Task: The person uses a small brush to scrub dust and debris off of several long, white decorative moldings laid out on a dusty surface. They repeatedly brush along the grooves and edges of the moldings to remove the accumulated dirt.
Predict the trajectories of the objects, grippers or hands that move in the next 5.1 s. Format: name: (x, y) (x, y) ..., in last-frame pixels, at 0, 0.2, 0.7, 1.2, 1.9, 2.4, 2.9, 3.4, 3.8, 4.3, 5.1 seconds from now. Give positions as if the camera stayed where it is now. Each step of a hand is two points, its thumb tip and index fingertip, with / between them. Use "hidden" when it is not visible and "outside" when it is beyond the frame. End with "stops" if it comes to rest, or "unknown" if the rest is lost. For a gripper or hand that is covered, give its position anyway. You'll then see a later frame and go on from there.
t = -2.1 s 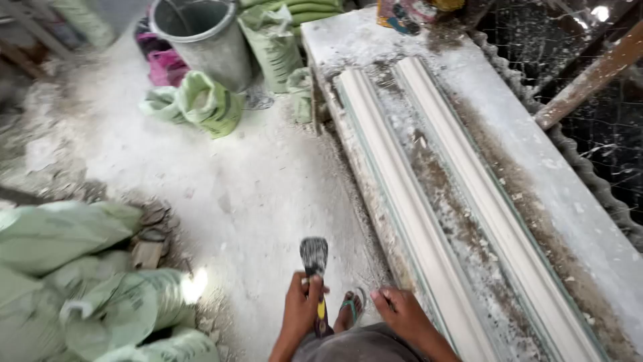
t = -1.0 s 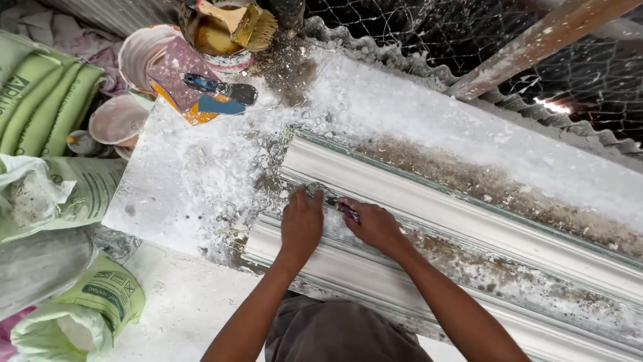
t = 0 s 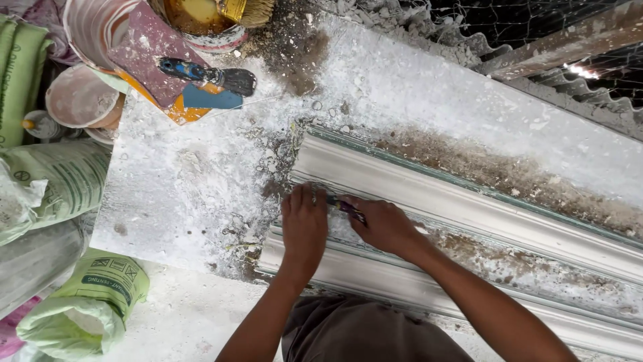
putty knife with purple and yellow handle: (335, 203) (330, 203) (297, 196) (279, 189) (286, 166) (274, 172) (303, 178) (333, 186) (342, 189) (366, 196) (355, 191)
left hand: (319, 204)/(318, 187) (310, 203)/(312, 187) (281, 200)/(280, 187) (266, 197)/(259, 174) (274, 180)/(259, 173) (268, 176)/(257, 164) (298, 183)/(288, 171) (329, 189)/(315, 178) (336, 195)/(322, 181) (360, 202)/(349, 186) (352, 199)/(339, 182)
right hand: (349, 220)/(342, 196) (347, 218)/(336, 195) (314, 212)/(304, 191) (292, 210)/(291, 184) (412, 251)/(414, 248) (462, 255)/(488, 254) (463, 249)/(493, 253) (457, 246)/(497, 251) stops

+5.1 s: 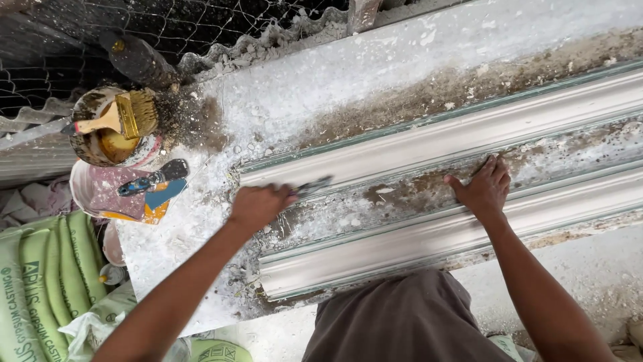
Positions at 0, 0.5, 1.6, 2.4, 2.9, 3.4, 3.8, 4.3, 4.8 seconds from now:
putty knife with purple and yellow handle: (298, 191) (318, 187) (276, 206) (351, 186) (491, 150) (350, 173) (506, 128) (500, 120) (485, 137)
left hand: (296, 200)/(284, 192) (305, 196)/(312, 185) (255, 215)/(279, 200) (326, 200)/(348, 184) (487, 161)/(475, 167) (346, 180)/(344, 171) (504, 133)/(492, 132) (499, 126)/(491, 115) (460, 149)/(484, 132)
right hand: (444, 178)/(497, 156) (442, 178)/(496, 158) (439, 176)/(493, 158) (437, 175)/(491, 159) (438, 182)/(474, 157) (443, 167)/(492, 151) (459, 182)/(484, 161) (615, 131)/outside (609, 134)/outside

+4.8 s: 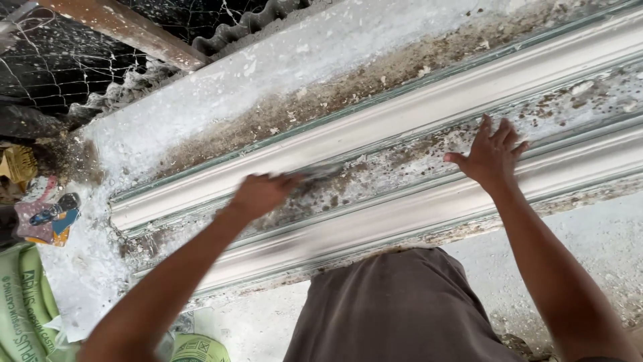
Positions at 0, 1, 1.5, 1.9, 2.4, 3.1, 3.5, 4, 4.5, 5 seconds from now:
putty knife with purple and yellow handle: (304, 176) (378, 141) (348, 151) (445, 120) (390, 145) (438, 136) (248, 202) (421, 140) (634, 64) (456, 126)
left hand: (279, 191)/(302, 171) (372, 148)/(367, 145) (340, 159)/(343, 142) (441, 126)/(436, 124) (371, 149)/(386, 134) (422, 139)/(419, 140) (230, 211)/(241, 196) (403, 146)/(414, 134) (620, 73)/(603, 75) (456, 133)/(440, 128)
right hand: (444, 156)/(490, 115) (448, 160)/(497, 121) (451, 160)/(499, 123) (447, 160)/(494, 127) (445, 162)/(491, 127) (438, 168)/(483, 131) (441, 164)/(487, 125) (438, 162)/(481, 126) (580, 134)/(585, 122) (642, 102)/outside

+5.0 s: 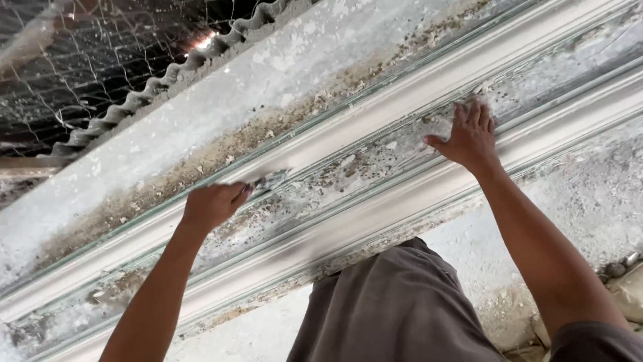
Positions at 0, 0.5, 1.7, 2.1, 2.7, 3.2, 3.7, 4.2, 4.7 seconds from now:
putty knife with purple and yellow handle: (255, 187) (259, 183) (354, 177) (363, 206) (344, 157) (352, 133) (392, 156) (444, 123) (421, 95)
left hand: (248, 195)/(244, 190) (253, 193)/(248, 190) (360, 190)/(350, 188) (370, 220)/(361, 214) (341, 166)/(333, 165) (347, 141)/(338, 143) (375, 171)/(395, 156) (437, 135)/(440, 129) (412, 103)/(409, 88)
right hand: (425, 140)/(461, 101) (430, 140)/(462, 108) (422, 142)/(416, 118) unknown

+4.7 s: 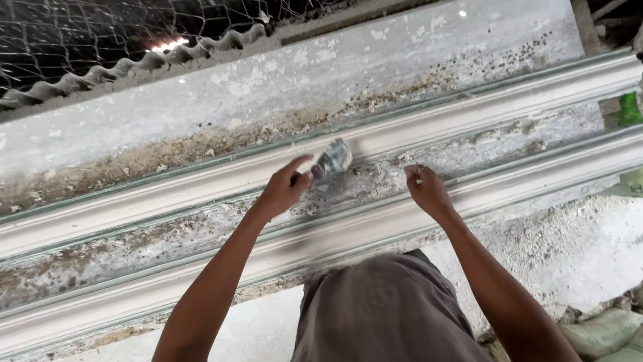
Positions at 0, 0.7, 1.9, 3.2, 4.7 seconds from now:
putty knife with purple and yellow handle: (320, 170) (282, 56) (276, 41) (264, 33) (346, 167)
left hand: (310, 175)/(314, 160) (284, 64)/(292, 62) (272, 54)/(270, 50) (255, 43)/(249, 37) (340, 170)/(340, 166)
right hand: (410, 173)/(407, 168) (425, 176)/(445, 161) (435, 167)/(454, 149) (432, 166)/(450, 148) (438, 168)/(470, 153)

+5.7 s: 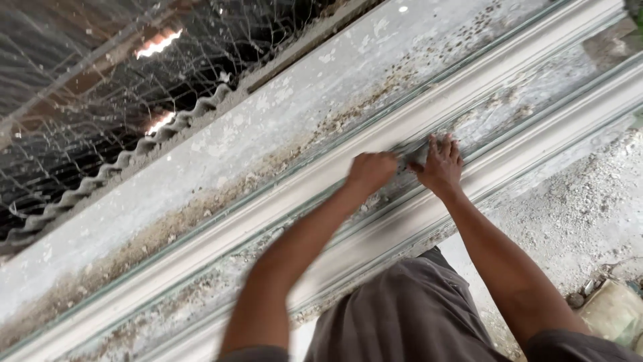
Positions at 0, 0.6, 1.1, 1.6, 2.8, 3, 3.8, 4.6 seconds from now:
putty knife with purple and yellow handle: (398, 155) (313, 187) (452, 99) (336, 214) (449, 144) (476, 121) (473, 115) (439, 132)
left hand: (383, 169)/(383, 168) (312, 193)/(306, 190) (451, 108)/(435, 116) (322, 235)/(333, 210) (440, 156)/(441, 142) (462, 135)/(462, 125) (470, 121)/(463, 122) (437, 141)/(443, 132)
right hand: (409, 162)/(435, 133) (401, 163)/(426, 134) (449, 148)/(449, 133) (533, 86)/(542, 65) (534, 92)/(551, 80) (531, 95)/(549, 84) (531, 97)/(548, 82) (541, 96)/(556, 82)

